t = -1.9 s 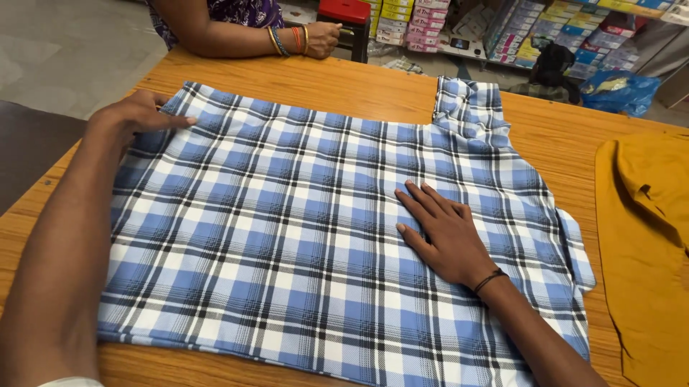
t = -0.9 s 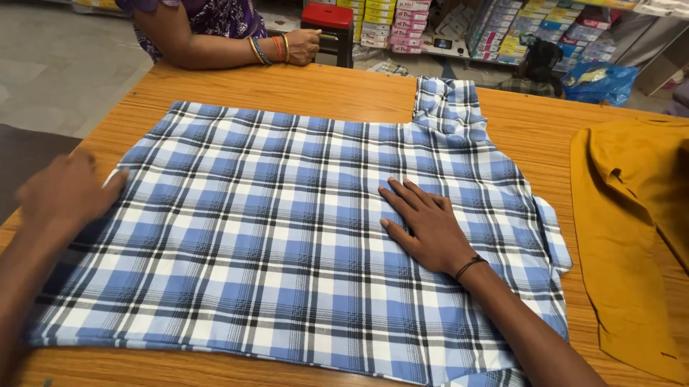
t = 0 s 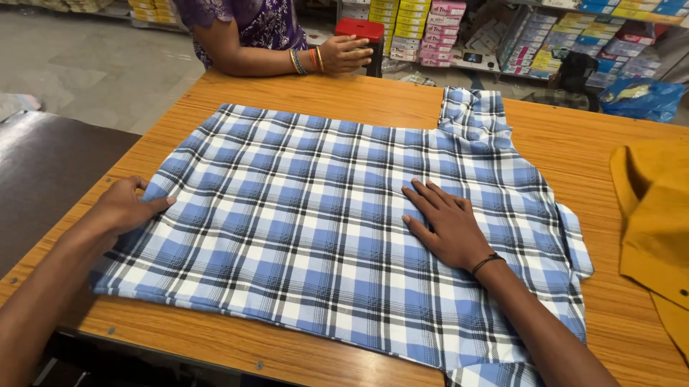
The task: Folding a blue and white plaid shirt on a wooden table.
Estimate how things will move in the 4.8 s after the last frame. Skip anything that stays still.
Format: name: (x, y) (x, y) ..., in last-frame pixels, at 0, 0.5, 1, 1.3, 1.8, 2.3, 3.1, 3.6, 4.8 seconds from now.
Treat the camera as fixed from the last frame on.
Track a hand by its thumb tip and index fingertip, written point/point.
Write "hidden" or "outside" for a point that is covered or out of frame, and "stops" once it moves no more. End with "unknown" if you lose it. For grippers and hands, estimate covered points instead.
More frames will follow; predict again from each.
left hand: (173, 201)/(156, 198) (147, 202)/(136, 192) (128, 250)/(94, 249) (114, 284)/(97, 282) (106, 291)/(98, 287) (114, 248)/(107, 242) (246, 206)/(246, 174) (211, 197)/(206, 168) (213, 197)/(206, 170)
right hand: (408, 219)/(406, 189) (408, 219)/(406, 189) (405, 219)/(404, 189) (407, 218)/(405, 188) (408, 219)/(406, 190) (408, 218)/(406, 188) (409, 223)/(414, 191) (411, 224)/(415, 190) (467, 213)/(483, 182)

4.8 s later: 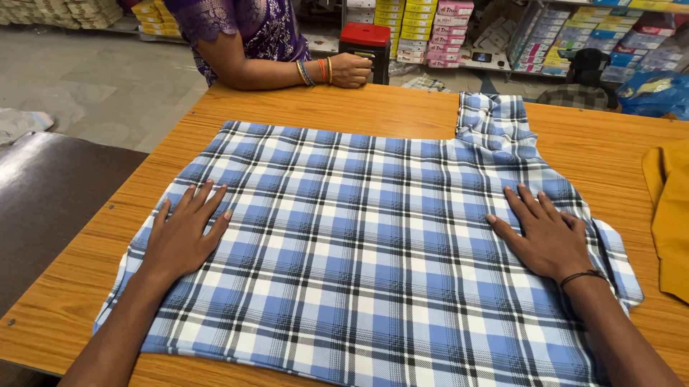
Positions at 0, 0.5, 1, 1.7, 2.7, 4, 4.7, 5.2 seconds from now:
left hand: (227, 217)/(220, 189) (227, 217)/(220, 189) (226, 217)/(219, 189) (226, 218)/(220, 189) (449, 191)/(444, 160) (271, 149)/(259, 128) (188, 160)/(170, 148) (267, 333)/(263, 276)

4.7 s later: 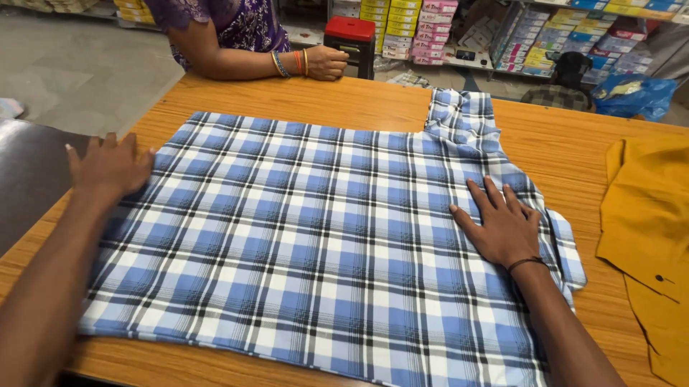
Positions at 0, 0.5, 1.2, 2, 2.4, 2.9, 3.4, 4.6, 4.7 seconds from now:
left hand: (153, 147)/(135, 135) (226, 318)/(226, 263) (258, 336)/(250, 294) (190, 361)/(172, 307) (168, 255)/(132, 229) (390, 163)/(395, 139) (284, 143)/(279, 121) (256, 188)/(249, 160) (256, 188)/(250, 161)

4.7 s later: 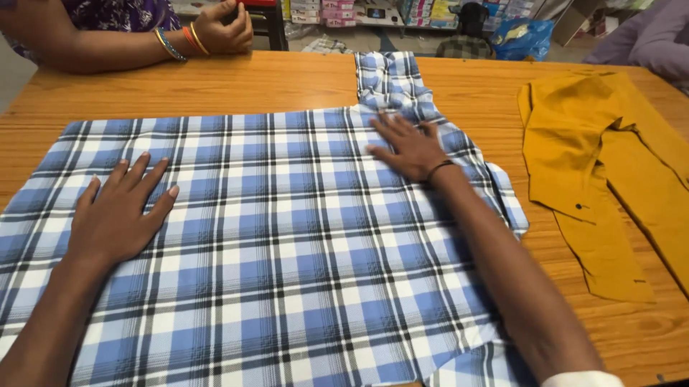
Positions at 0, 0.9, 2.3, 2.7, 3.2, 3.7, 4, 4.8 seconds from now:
left hand: (173, 195)/(159, 163) (162, 185)/(153, 160) (110, 294)/(103, 245) (153, 318)/(134, 270) (193, 358)/(173, 295) (61, 370)/(30, 338) (352, 339)/(344, 289) (2, 361)/outside
right hand: (371, 149)/(373, 119) (427, 212)/(429, 173) (435, 209)/(430, 178) (409, 258)/(406, 214) (417, 326)/(419, 260) (467, 333)/(487, 277) (395, 321)/(396, 268) (384, 330)/(384, 276)

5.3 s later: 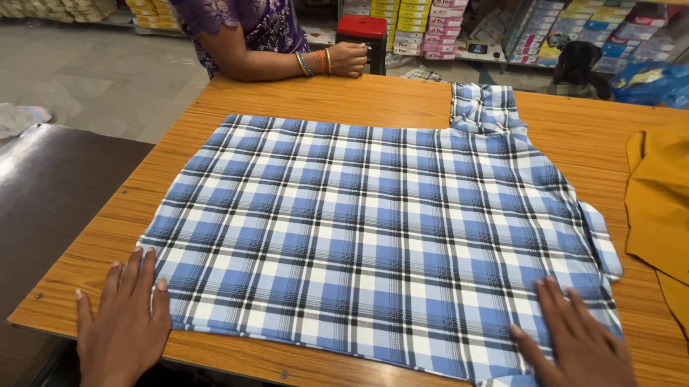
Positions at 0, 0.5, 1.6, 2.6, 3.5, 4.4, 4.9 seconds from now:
left hand: (160, 287)/(145, 253) (163, 287)/(146, 253) (162, 282)/(146, 249) (468, 238)/(471, 209) (261, 207)/(259, 177) (484, 187)/(479, 161) (334, 147)/(329, 126)
right hand: (512, 331)/(537, 279) (538, 339)/(565, 293) (476, 231)/(486, 196) (487, 227)/(480, 196) unknown

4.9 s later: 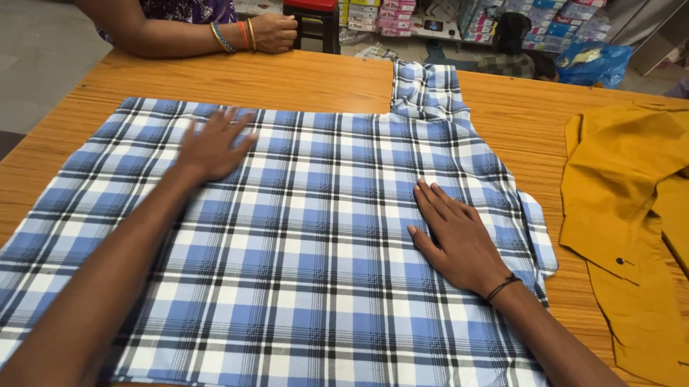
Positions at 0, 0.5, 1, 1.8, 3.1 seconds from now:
left hand: (257, 136)/(252, 111) (171, 131)/(160, 107) (171, 131)/(160, 107) (151, 130)/(131, 109) (172, 136)/(157, 114)
right hand: (413, 229)/(418, 187) (415, 229)/(419, 188) (425, 164)/(424, 141) (430, 157)/(442, 128) (443, 159)/(443, 133)

